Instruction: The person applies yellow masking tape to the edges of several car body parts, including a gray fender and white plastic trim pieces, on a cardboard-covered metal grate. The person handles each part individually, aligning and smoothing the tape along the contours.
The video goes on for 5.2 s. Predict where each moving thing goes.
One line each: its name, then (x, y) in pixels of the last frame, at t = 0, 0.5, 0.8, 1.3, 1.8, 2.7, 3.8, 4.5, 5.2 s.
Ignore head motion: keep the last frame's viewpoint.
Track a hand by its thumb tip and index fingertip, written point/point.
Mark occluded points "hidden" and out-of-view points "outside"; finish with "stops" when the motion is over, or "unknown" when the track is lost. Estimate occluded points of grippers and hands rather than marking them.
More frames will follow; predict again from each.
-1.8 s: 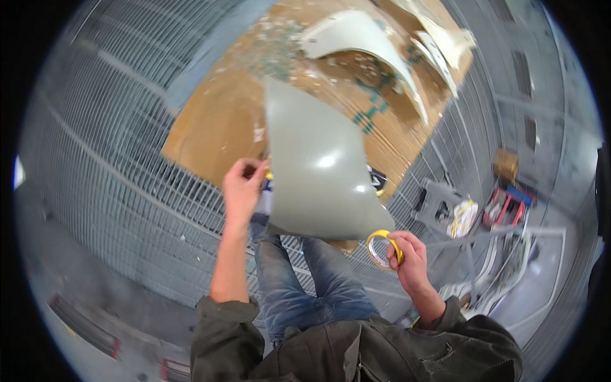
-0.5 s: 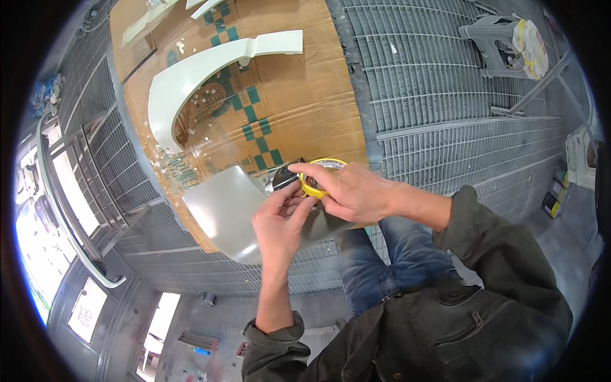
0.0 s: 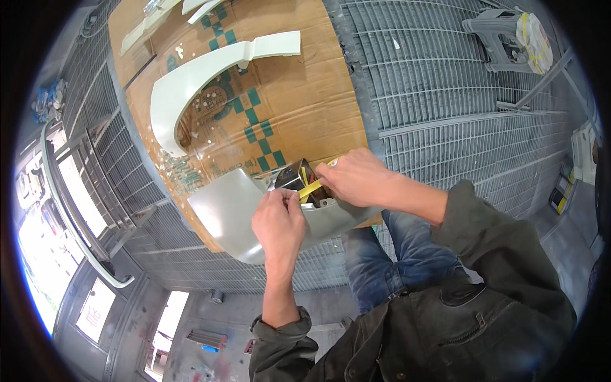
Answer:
yellow masking tape roll: (334, 168) (344, 169) (350, 169) (361, 170) (332, 184) (348, 186) (362, 174) (440, 104) (459, 63)
gray car fender: (243, 220) (243, 220) (243, 220) (243, 220) (264, 214) (264, 205) (273, 195) (252, 219) (252, 219)
short strip of yellow tape: (309, 189) (304, 189) (312, 179) (310, 195) (308, 211) stops
left hand: (293, 195)/(292, 197) (307, 188)/(295, 193) (307, 182)/(297, 187) (306, 185)/(292, 184) (243, 228)/(240, 223) (230, 218)/(232, 216) (236, 223)/(242, 222) (304, 203)/(314, 188) (318, 202)/(324, 184)
right hand: (327, 182)/(331, 176) (320, 181)/(324, 178) (323, 155)/(323, 156) (352, 171)/(347, 161) (326, 200)/(327, 177) (336, 206)/(342, 177) (351, 189)/(356, 167) (434, 114)/(428, 104) (456, 68)/(449, 64)

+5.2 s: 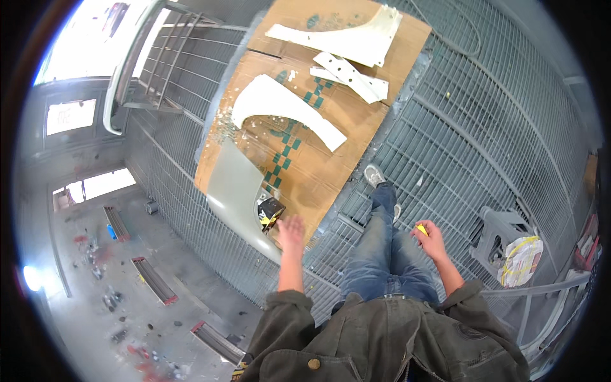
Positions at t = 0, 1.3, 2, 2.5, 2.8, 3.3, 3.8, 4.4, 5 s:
yellow masking tape roll: (421, 229) (415, 172) (424, 160) (418, 169) (420, 166) (427, 125) (431, 97) (387, 83) (382, 87)
white plastic fender panel: (275, 100) (275, 100) (274, 103) (257, 104) (277, 104) (285, 111) stops
left hand: (275, 222)/(288, 217) (322, 166)/(320, 169) (293, 112)/(297, 113) (276, 121)/(280, 114) (310, 120)/(308, 117) (318, 132)/(317, 131) (316, 131)/(315, 132) (344, 143)/(338, 144) (360, 152)/(356, 153)
right hand: (415, 230)/(415, 225) (418, 177)/(411, 181) (419, 167)/(415, 169) (411, 175)/(408, 177) (413, 171)/(409, 173) (422, 131)/(418, 132) (424, 101)/(421, 103) (372, 113)/(370, 85) (375, 105)/(373, 79)

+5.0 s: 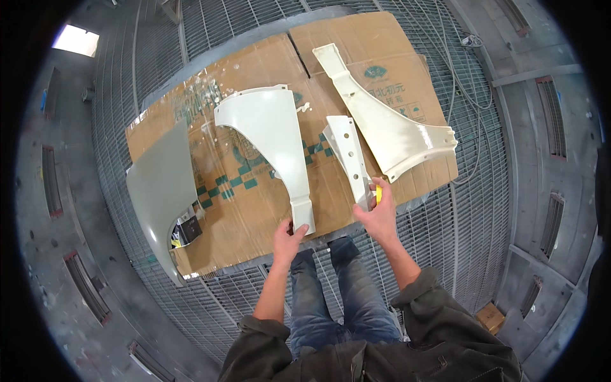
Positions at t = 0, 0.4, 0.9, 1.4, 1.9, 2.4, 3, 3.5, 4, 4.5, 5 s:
yellow masking tape roll: (376, 195) (376, 201) (371, 240) (370, 259) (377, 281) (371, 309) (367, 313) (372, 310) (361, 314) (357, 312) (360, 308)
white plastic fender panel: (270, 132) (270, 130) (267, 127) (268, 128) (274, 122) (279, 119) (282, 122) (311, 130) (300, 128) (266, 108) (255, 90)
white tapered trim piece with holes: (351, 162) (346, 166) (338, 210) (343, 240) (356, 248) (344, 270) (340, 270) (358, 266) (355, 266) (344, 263) (351, 259)
left hand: (306, 226)/(301, 220) (299, 204)/(294, 199) (304, 197)/(302, 194) (310, 202)/(315, 199) (311, 196)/(321, 194) (307, 181)/(332, 185) (313, 175)/(339, 180) (332, 153)/(350, 173) (325, 153)/(322, 161) (317, 164)/(297, 168) (310, 173)/(285, 180)
right hand: (356, 206)/(374, 179) (355, 216)/(373, 187) (352, 260)/(366, 225) (354, 280)/(364, 254) (363, 297)/(374, 269) (353, 325)/(364, 294) (348, 330)/(360, 296) (367, 334)/(372, 297) (393, 325)/(368, 301) (386, 320)/(362, 298) (386, 311)/(363, 295)

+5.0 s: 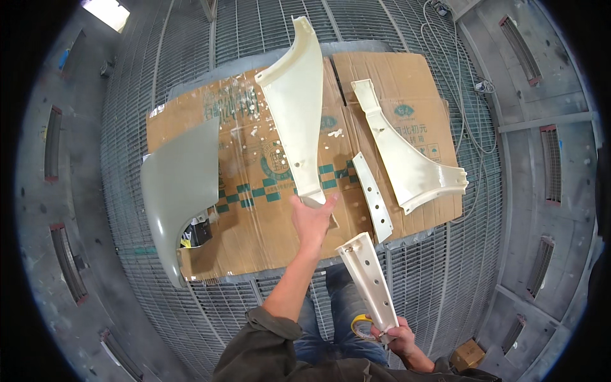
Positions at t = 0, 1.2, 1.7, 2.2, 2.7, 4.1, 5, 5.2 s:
yellow masking tape roll: (366, 327) (405, 298) (411, 301) (413, 302) (406, 305) (402, 294) (390, 302) (363, 317)
white plastic fender panel: (295, 105) (284, 135) (286, 135) (288, 134) (294, 132) (295, 90) (279, 112) (279, 113)
white tapered trim piece with holes: (369, 279) (412, 258) (422, 257) (423, 257) (415, 262) (365, 272) (342, 291) (359, 285)
left hand: (336, 195)/(309, 198) (304, 214)/(304, 207) (310, 208)/(284, 196) (312, 208)/(286, 193) (319, 206)/(290, 188) (301, 212)/(290, 176) (287, 212)/(306, 164) (289, 213)/(306, 164)
right hand: (391, 330)/(368, 315) (417, 307)/(406, 290) (432, 305)/(412, 289) (436, 304)/(414, 289) (429, 308)/(407, 293) (372, 320)/(391, 294) (362, 339)/(380, 307) (391, 328)/(364, 318)

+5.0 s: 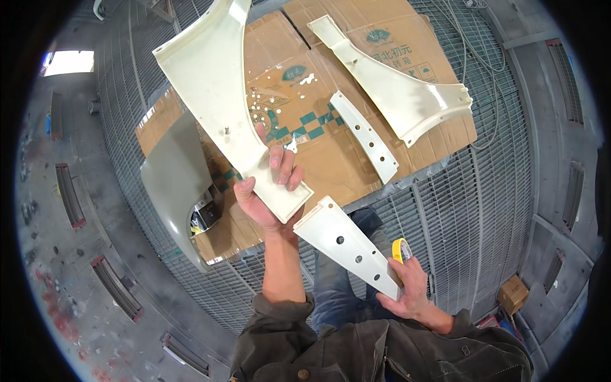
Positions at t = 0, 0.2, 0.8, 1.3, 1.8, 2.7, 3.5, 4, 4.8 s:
yellow masking tape roll: (402, 252) (375, 272) (376, 308) (378, 310) (378, 305) (376, 266) (385, 273) (445, 262) (480, 185)
white plastic fender panel: (212, 88) (211, 88) (220, 88) (204, 94) (192, 77) (229, 98) (220, 69) (272, 107) (270, 126)
white tapered trim piece with holes: (347, 246) (366, 236) (363, 248) (371, 256) (362, 248) (370, 210) (387, 207) (451, 197) (447, 131)
left hand: (248, 180)/(264, 124) (249, 180)/(263, 124) (255, 182)/(272, 123) (262, 200)/(273, 127) (266, 194)/(266, 129) (277, 169)/(250, 149) (244, 179)/(256, 156) (294, 184)/(297, 171) (279, 154)/(251, 146)
right hand: (377, 296)/(391, 260) (405, 283)/(379, 271) (411, 269)/(379, 298) (414, 270)/(387, 302) (408, 268)/(378, 295) (410, 239)/(376, 245) (425, 255)/(392, 243) (481, 242)/(446, 236) (492, 159)/(474, 180)

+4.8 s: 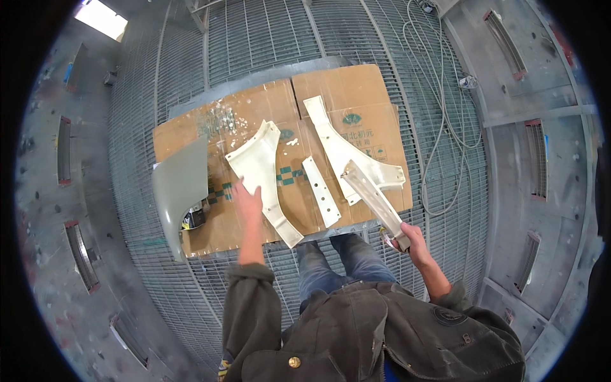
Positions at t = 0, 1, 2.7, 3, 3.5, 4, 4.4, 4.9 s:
yellow masking tape roll: (390, 238) hidden (451, 215) (456, 210) (448, 205) (453, 204) (462, 204) (456, 196)
white plastic fender panel: (258, 167) (228, 252) (233, 366) (235, 360) (242, 367) (244, 367) (240, 352) (224, 322)
white tapered trim piece with holes: (373, 199) (342, 218) (404, 195) (408, 188) (427, 180) (431, 177) (411, 180) (396, 171)
left hand: (259, 189)/(241, 178) (235, 202)/(231, 195) (270, 308)/(260, 287) (272, 298)/(262, 276) (280, 317)/(265, 308) (282, 327)/(272, 314) (268, 298)/(258, 284) (251, 260)/(243, 244)
right hand: (402, 222)/(388, 234) (399, 233)/(389, 245) (498, 193)/(469, 202) (502, 185)/(474, 196) (497, 175)/(471, 186) (504, 171)/(470, 183) (502, 163)/(478, 182) (473, 149)/(462, 169)

